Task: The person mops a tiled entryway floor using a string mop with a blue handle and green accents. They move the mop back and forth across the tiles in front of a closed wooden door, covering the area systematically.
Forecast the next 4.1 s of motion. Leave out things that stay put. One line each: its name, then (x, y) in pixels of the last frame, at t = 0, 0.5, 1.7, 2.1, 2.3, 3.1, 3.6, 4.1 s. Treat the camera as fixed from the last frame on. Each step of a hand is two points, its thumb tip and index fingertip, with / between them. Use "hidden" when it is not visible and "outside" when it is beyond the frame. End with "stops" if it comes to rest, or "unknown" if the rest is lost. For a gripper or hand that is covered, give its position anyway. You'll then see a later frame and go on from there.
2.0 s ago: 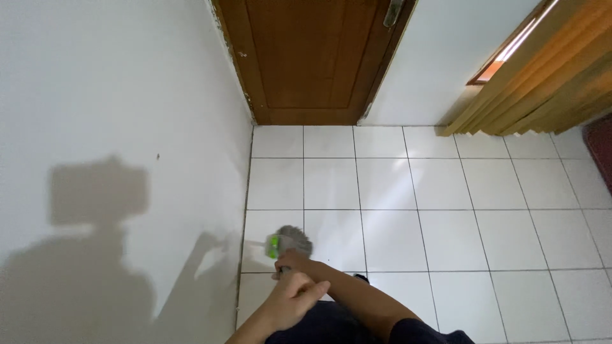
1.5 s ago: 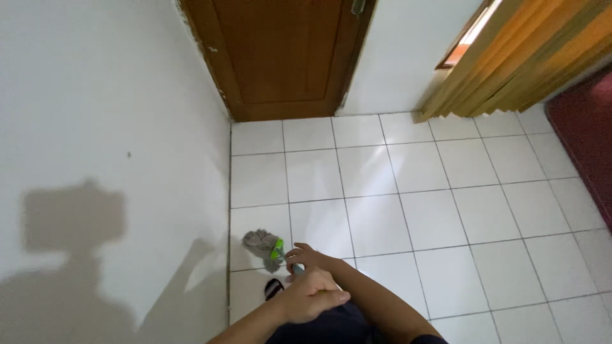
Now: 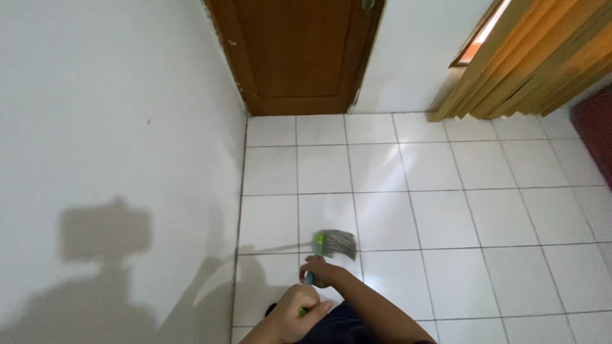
string mop with blue handle and green accents: (319, 244) (229, 267) (446, 285) (387, 289) (333, 289) (286, 320) (401, 309) (448, 334)
left hand: (329, 306)/(306, 320) (311, 342)/outside (413, 329)/(391, 343) outside outside outside outside outside
right hand: (310, 282)/(304, 282) (251, 305)/(259, 299) (396, 303)/(397, 301) (344, 313)/(348, 313) (304, 320)/(311, 314) outside/(288, 341) (380, 333)/(382, 332) outside/(397, 339)

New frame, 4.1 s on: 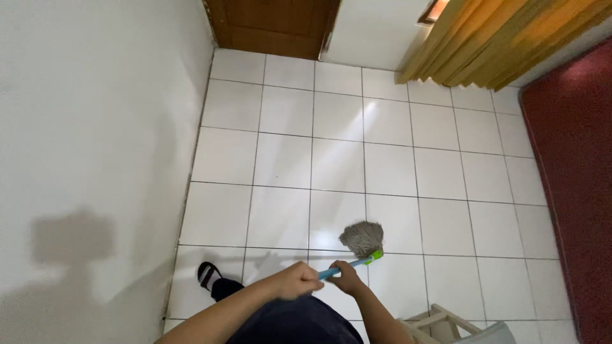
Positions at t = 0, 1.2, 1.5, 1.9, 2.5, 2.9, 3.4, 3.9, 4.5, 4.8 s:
string mop with blue handle and green accents: (370, 257) (212, 245) (298, 255) (377, 265) (282, 241) (185, 222) (196, 216) (339, 216) (369, 202) (282, 188)
left hand: (320, 287)/(306, 294) outside/(275, 343) (332, 343)/(316, 343) (331, 278)/(320, 300) (248, 301)/(215, 311) (210, 270)/(185, 293) (211, 274)/(192, 297) (308, 217)/(285, 243) (314, 214)/(312, 225) (287, 219)/(272, 237)
right hand: (326, 279)/(330, 270) (227, 300)/(240, 285) (288, 290)/(304, 288) (331, 280)/(338, 277) (251, 269)/(259, 270) (181, 260)/(194, 254) (206, 256)/(220, 254) (309, 234)/(311, 233) (312, 228)/(310, 219) (264, 232)/(257, 222)

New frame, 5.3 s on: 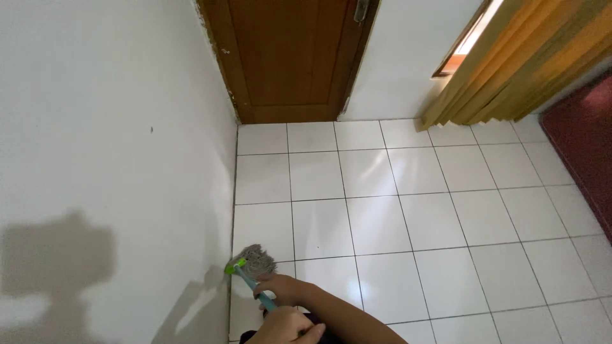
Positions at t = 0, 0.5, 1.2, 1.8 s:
string mop with blue handle and green accents: (239, 269) (295, 258) (449, 244) (358, 222)
left hand: (323, 330)/outside (341, 326)/(314, 332) (402, 258)/(396, 266) (357, 240)/(343, 252)
right hand: (263, 310)/(259, 299) (287, 297)/(297, 297) (392, 255)/(403, 256) (328, 255)/(326, 250)

